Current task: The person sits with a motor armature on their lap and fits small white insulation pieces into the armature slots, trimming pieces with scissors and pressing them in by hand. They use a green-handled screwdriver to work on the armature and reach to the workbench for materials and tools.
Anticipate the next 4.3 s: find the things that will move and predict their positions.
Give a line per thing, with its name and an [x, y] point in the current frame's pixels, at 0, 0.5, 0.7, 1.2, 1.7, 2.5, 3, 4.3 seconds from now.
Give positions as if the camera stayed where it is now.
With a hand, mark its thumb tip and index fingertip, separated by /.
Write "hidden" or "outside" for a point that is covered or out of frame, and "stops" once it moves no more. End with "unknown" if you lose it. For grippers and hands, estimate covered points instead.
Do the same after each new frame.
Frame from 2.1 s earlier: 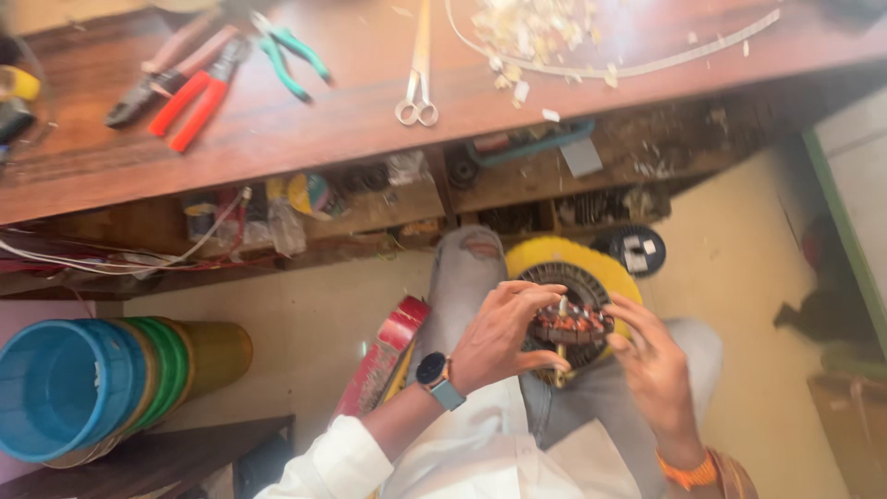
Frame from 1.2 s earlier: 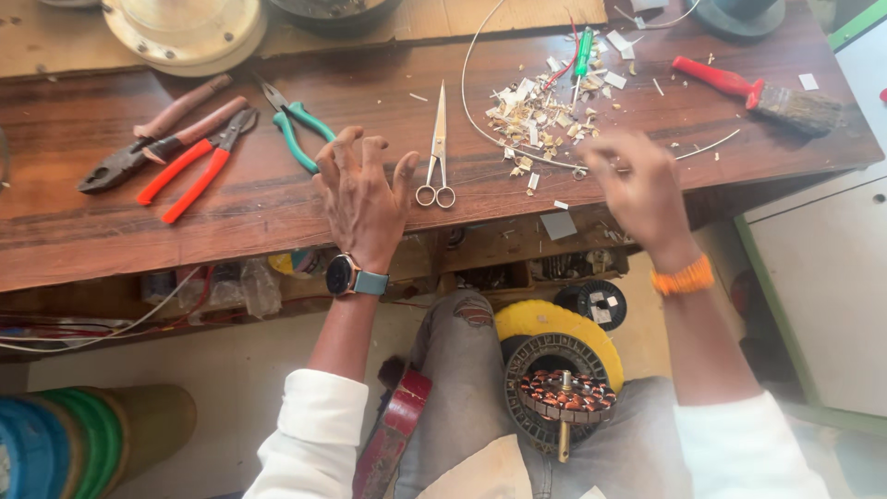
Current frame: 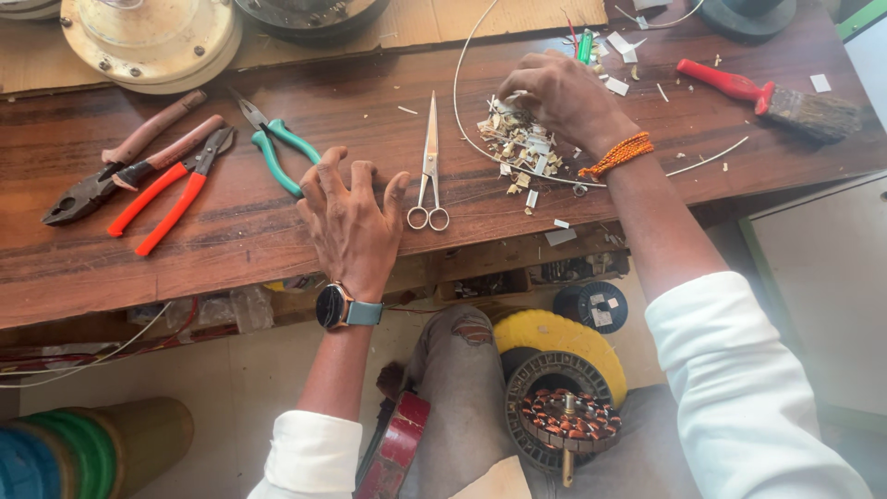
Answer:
small white insulation piece: hidden hidden hidden hidden [589, 72] [635, 349] [583, 369] [437, 373]
left hand: [407, 176]/[369, 176] [407, 180]/[370, 180] [406, 179]/[369, 178] [407, 181]/[369, 177] [401, 181]/[369, 177] [607, 371]/[604, 334] [592, 373]/[583, 361] [437, 371]/[443, 359]
right hand: [497, 101]/[487, 92] [548, 73]/[544, 61] [525, 87]/[520, 56] [540, 89]/[541, 61] [582, 68]/[586, 43] [664, 363]/[647, 351] [708, 406]/[706, 407] [443, 224]/[446, 213]

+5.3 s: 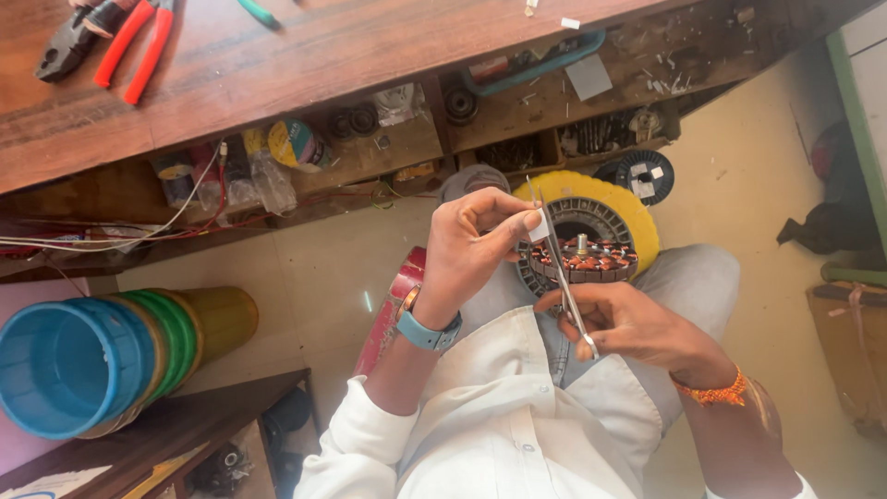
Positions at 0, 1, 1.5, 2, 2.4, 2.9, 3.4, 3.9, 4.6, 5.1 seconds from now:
steel scissors: [559, 266] [578, 255] [674, 202] [627, 278] [610, 294] [671, 294] [597, 356] [587, 329] [585, 325] [640, 351]
small white insulation piece: [538, 226] [554, 219] [546, 210] [544, 307] [543, 323] [559, 299] [595, 300] [582, 280] [583, 276] [611, 280]
left hand: [531, 215]/[534, 213] [549, 205]/[552, 207] [548, 201]/[560, 195] [547, 310]/[542, 287] [546, 323]/[549, 319] [555, 300]/[563, 289] [590, 291]/[590, 288] [577, 270]/[580, 262] [579, 266]/[582, 258] [603, 276]/[597, 276]
right hand: [575, 358]/[538, 315] [600, 335]/[566, 306] [630, 298]/[608, 263] [557, 314]/[558, 299] [549, 329]/[560, 313] [578, 306]/[593, 289] [584, 442]/[559, 387] [581, 410]/[557, 373] [583, 411]/[562, 373] [618, 417]/[596, 387]

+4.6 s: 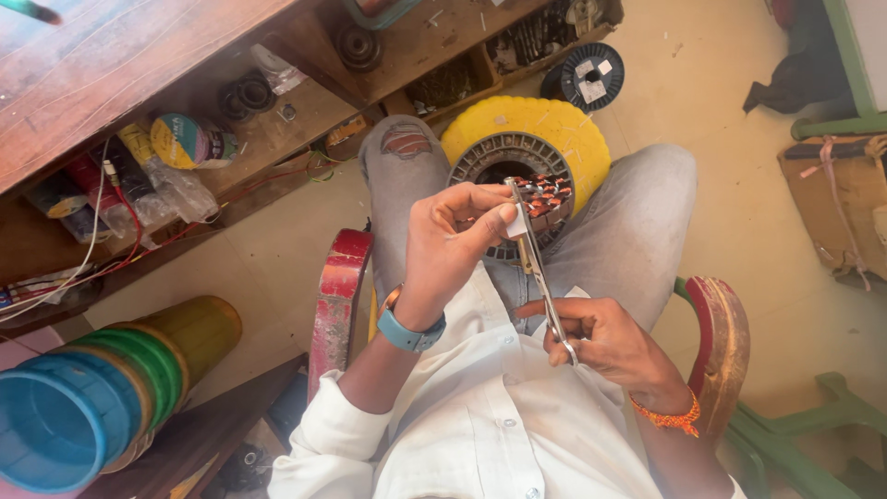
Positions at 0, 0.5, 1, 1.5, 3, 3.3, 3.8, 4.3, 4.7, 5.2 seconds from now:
steel scissors: [536, 266] [602, 277] [569, 288] [547, 287] outside outside stops
small white insulation piece: [516, 220] [543, 220] [548, 258] [535, 231] [373, 280] [392, 279] [467, 282] [490, 295] [451, 288] [446, 269]
left hand: [508, 211]/[512, 200] [533, 219]/[530, 218] [534, 257]/[542, 245] [521, 231]/[525, 220] [374, 284]/[365, 281] [386, 286]/[380, 281] [458, 287]/[455, 287] [482, 296]/[484, 290] [447, 286]/[448, 286] [452, 272]/[444, 260]
right hand: [547, 355]/[524, 318] [585, 349]/[562, 322] [553, 374]/[533, 320] [552, 363]/[530, 324] outside [202, 64]/[190, 42] [472, 291]/[473, 266] [499, 305]/[506, 292] [465, 297]/[467, 281] [462, 271]/[459, 262]

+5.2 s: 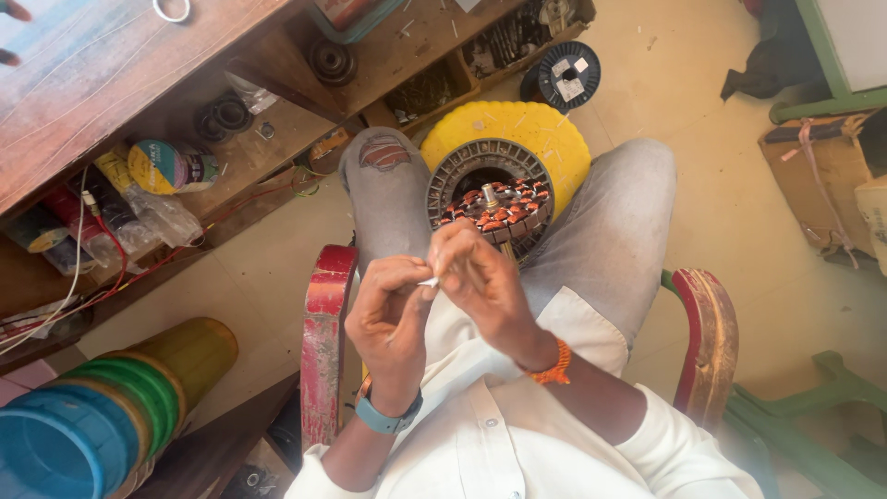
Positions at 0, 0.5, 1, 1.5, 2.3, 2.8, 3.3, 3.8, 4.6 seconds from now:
copper-wound motor armature: [495, 213] [495, 213] [495, 213] [495, 213] [495, 213] [495, 213] [495, 213] [496, 194] [493, 176]
small white insulation piece: [430, 281] [459, 279] [459, 303] [439, 301] [440, 301] [449, 339] [505, 302] [568, 227] [518, 209]
left hand: [437, 284]/[428, 273] [453, 283]/[452, 276] [457, 304]/[451, 297] [434, 303]/[431, 302] [430, 302]/[426, 294] [443, 354]/[444, 330] [482, 322]/[472, 266] [493, 218]/[473, 151] [503, 196]/[505, 151]
right hand: [445, 283]/[443, 274] [465, 281]/[469, 270] [458, 304]/[468, 298] [449, 313]/[452, 294] [441, 303]/[452, 287] [461, 328]/[462, 329] [523, 297]/[513, 296] [570, 225]/[576, 221] [517, 206]/[529, 202]

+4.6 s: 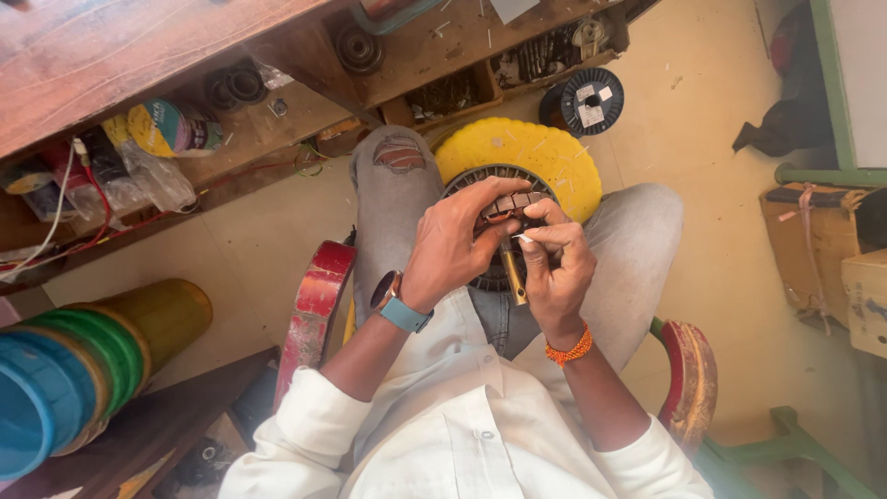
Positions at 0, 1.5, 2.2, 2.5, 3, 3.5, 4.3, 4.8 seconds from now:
copper-wound motor armature: [507, 208] [512, 206] [498, 213] [507, 223] [514, 222] [519, 214] [517, 208] [505, 253]
small white insulation piece: [524, 238] [538, 208] [523, 218] [529, 230] [529, 233] [530, 225] [529, 213] [523, 272]
left hand: [512, 225]/[522, 182] [525, 221]/[532, 184] [506, 224]/[519, 186] [515, 237]/[525, 197] [524, 241]/[525, 202] [531, 232]/[527, 195] [530, 224]/[528, 195] [519, 291]/[516, 235]
right hand: [524, 236]/[536, 233] [553, 215]/[548, 200] [540, 220]/[538, 203] [546, 236]/[542, 220] [545, 241]/[540, 231] [546, 232]/[535, 228] [538, 217]/[541, 204] [517, 280]/[540, 237]

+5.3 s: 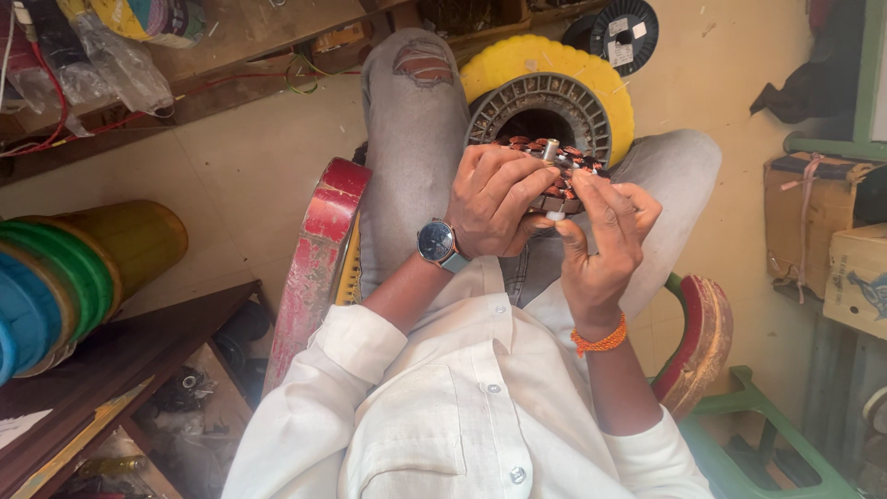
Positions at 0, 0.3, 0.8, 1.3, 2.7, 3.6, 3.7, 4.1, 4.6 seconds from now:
green-handled screwdriver: hidden hidden hidden hidden hidden hidden hidden [814, 178] [711, 223]
left hand: [559, 219]/[552, 169] [555, 215]/[545, 169] [554, 215]/[541, 172] [549, 217]/[544, 174] [550, 204]/[559, 167] [543, 119]/[574, 95] [558, 133]/[591, 111] [539, 231]/[574, 182] [546, 230]/[572, 174]
right hand: [550, 220]/[578, 179] [547, 219]/[570, 182] [545, 214]/[568, 182] [549, 215]/[571, 179] outside unknown

